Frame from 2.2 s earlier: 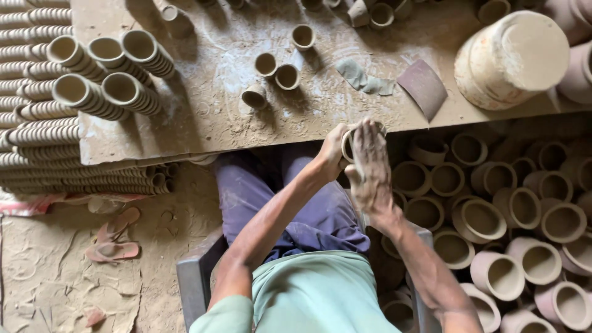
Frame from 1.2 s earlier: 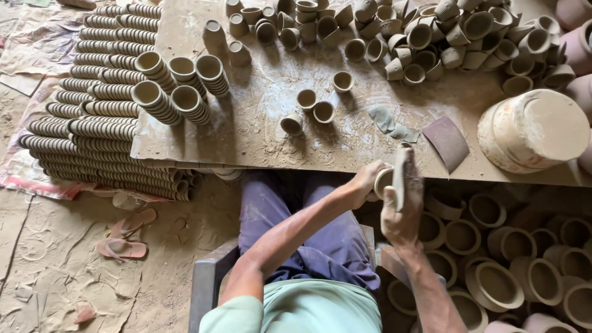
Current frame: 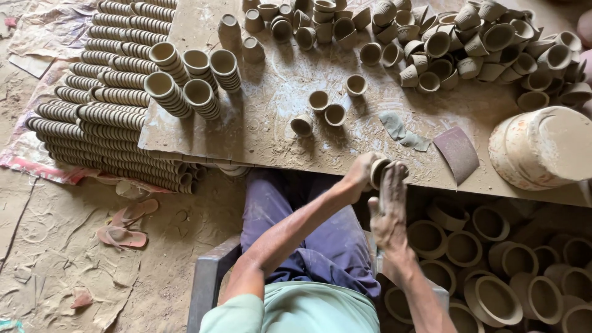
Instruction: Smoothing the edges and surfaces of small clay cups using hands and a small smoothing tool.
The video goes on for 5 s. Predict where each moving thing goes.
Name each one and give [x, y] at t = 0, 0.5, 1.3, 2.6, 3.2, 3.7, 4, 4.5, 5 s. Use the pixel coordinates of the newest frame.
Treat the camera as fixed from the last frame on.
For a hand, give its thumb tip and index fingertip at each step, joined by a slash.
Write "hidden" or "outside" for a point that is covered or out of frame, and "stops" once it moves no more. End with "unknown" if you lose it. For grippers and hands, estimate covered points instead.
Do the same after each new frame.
small ribbed clay cup: [380, 173] [375, 170] [386, 169] [376, 195] [392, 211] [389, 219] [385, 222] [376, 226] [388, 217]
flat grey smoothing pad: [383, 189] [377, 182] [396, 185] [426, 201] [421, 200] [419, 200] stops
left hand: [377, 159]/[388, 169] [373, 156]/[385, 165] [382, 144]/[386, 163] [378, 180]/[389, 190] [380, 201]/[401, 210] [376, 212]/[400, 217] [380, 213]/[402, 222] [385, 214]/[397, 226] [379, 193]/[396, 211]
right hand: [375, 200]/[393, 169] [357, 208]/[374, 175] [420, 182]/[397, 171] [457, 200]/[434, 187] [452, 199]/[426, 187] [450, 199]/[424, 188] stops

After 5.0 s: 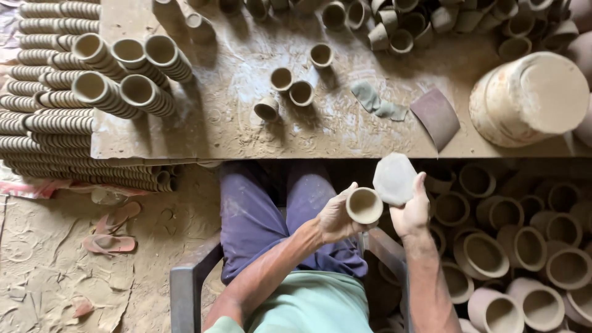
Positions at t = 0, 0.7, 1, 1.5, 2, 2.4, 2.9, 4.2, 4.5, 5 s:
small ribbed clay cup: [364, 205] [358, 168] [352, 161] [352, 165] [360, 174] [380, 179] [376, 180] [381, 182] [396, 183] [398, 192]
flat grey smoothing pad: [395, 179] [397, 181] [395, 181] [394, 179] [390, 173] [390, 175] [384, 176] [389, 170] [412, 178] [415, 184]
left hand: [353, 180]/[372, 197] [341, 167]/[359, 150] [340, 169]/[350, 144] [357, 184]/[358, 150] [367, 191]/[364, 159] [382, 190]/[382, 160] [377, 193]/[375, 165] [361, 198]/[389, 182] [380, 185]/[386, 177] [391, 209]/[392, 168]
right hand: [426, 174]/[401, 164] [427, 175]/[403, 164] [424, 175]/[400, 166] [423, 178]/[400, 166] [419, 182]/[399, 167] [405, 193]/[382, 168] [403, 182]/[388, 164] [391, 191]/[376, 179] [411, 198]/[416, 159] [417, 208]/[412, 164]

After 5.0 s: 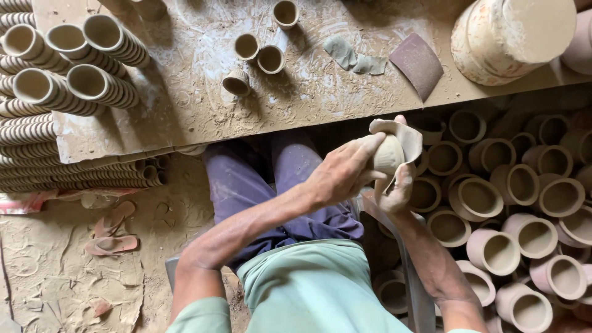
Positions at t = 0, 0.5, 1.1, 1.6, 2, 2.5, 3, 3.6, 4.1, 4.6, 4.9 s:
small ribbed clay cup: [388, 154] [396, 148] [394, 149] [402, 151] [399, 144] [399, 151] [382, 127] [379, 123] [371, 120] [367, 115] [355, 101]
flat grey smoothing pad: [403, 143] [415, 139] [409, 134] [423, 142] [414, 131] [421, 143] [403, 131] [400, 135] [401, 130] [377, 141] [374, 141]
left hand: [382, 173]/[378, 130] [383, 150]/[387, 132] [370, 161]/[399, 141] [399, 157]/[401, 159] [371, 158]/[400, 143] [396, 154]/[398, 140] [385, 151]/[384, 106] [360, 115]/[381, 119] [359, 125]/[373, 117] [365, 134]/[368, 128] [356, 126]/[362, 120]
right hand: [408, 169]/[398, 122] [413, 162]/[418, 117] [417, 158]/[388, 144] [421, 168]/[417, 121] [422, 154]/[406, 131] [421, 164]/[418, 119] [440, 132]/[402, 108] [364, 181]/[408, 111] [398, 143]/[391, 133] [365, 163]/[385, 115] [378, 156]/[381, 114]

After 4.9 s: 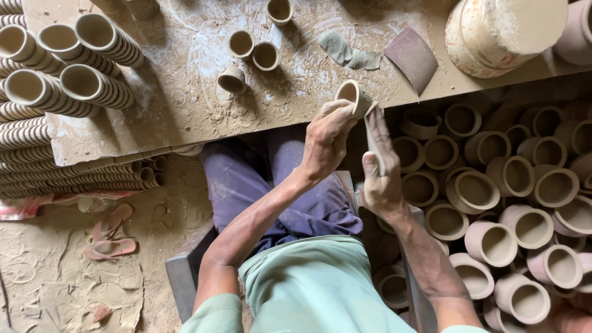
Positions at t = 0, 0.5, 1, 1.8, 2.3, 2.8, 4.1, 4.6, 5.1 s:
small ribbed clay cup: [353, 99] [376, 131] [367, 114] [366, 132] [363, 128] [370, 125] [360, 119] [344, 100] [353, 106]
flat grey smoothing pad: [373, 139] [401, 121] [402, 129] [379, 115] [392, 122] [379, 134] [381, 122] [361, 132] [387, 111]
left hand: [355, 124]/[361, 118] [368, 147]/[379, 140] [354, 129]/[365, 119] [359, 134]/[367, 132] [355, 134]/[366, 122] [374, 158]/[373, 121] [362, 141]/[366, 128] [350, 124]/[354, 119] [344, 118]/[353, 107]
right hand: [377, 153]/[380, 111] [398, 130]/[394, 94] [407, 140]/[402, 108] [414, 112]/[372, 103] [419, 126]/[386, 110] [412, 124]/[373, 111] [374, 143]/[385, 92] [362, 147]/[373, 97] [402, 110]/[397, 106]

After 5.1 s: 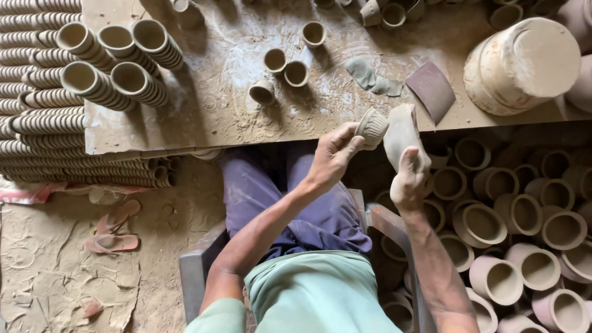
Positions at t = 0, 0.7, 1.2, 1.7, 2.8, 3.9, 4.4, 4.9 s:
small ribbed clay cup: [372, 129] [363, 117] [365, 120] [366, 138] [362, 127] [370, 154] [380, 162] [362, 146]
flat grey smoothing pad: [402, 136] [373, 154] [382, 144] [390, 131] [376, 145] [387, 133] [390, 139] [390, 146]
left hand: [363, 139]/[372, 129] [360, 134]/[364, 125] [368, 137]/[370, 127] [358, 153]/[367, 143] [363, 144]/[366, 132] [373, 172]/[372, 172] [375, 178]/[384, 171] [352, 147]/[364, 146]
right hand: [418, 136]/[412, 133] [368, 167]/[381, 125] [379, 158]/[388, 116] [420, 133]/[394, 124] [371, 161]/[383, 120] [396, 151]/[382, 113] [417, 134]/[383, 114] [422, 143]/[397, 132]

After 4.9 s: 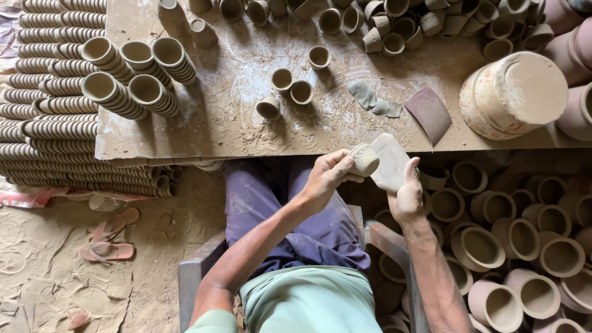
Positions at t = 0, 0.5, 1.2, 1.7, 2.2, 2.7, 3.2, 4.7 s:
small ribbed clay cup: [363, 160] [361, 159] [374, 160] [377, 158] [372, 154] [371, 153] [371, 150] [367, 147]
flat grey smoothing pad: [389, 162] [385, 163] [390, 165] [391, 169] [390, 166] [388, 167] [390, 165] [381, 173]
left hand: [353, 160]/[365, 160] [347, 155]/[361, 152] [364, 159]/[376, 157] [377, 173]/[381, 161] [370, 166]/[374, 160] [371, 164]/[374, 157] [367, 159]/[374, 151] [359, 160]/[368, 150]
right hand: [420, 160]/[396, 149] [414, 164]/[388, 152] [422, 163]/[383, 151] [419, 164]/[386, 150] [423, 165]/[391, 152] [418, 166]/[389, 154] [417, 168]/[392, 157] [379, 184]/[383, 148]

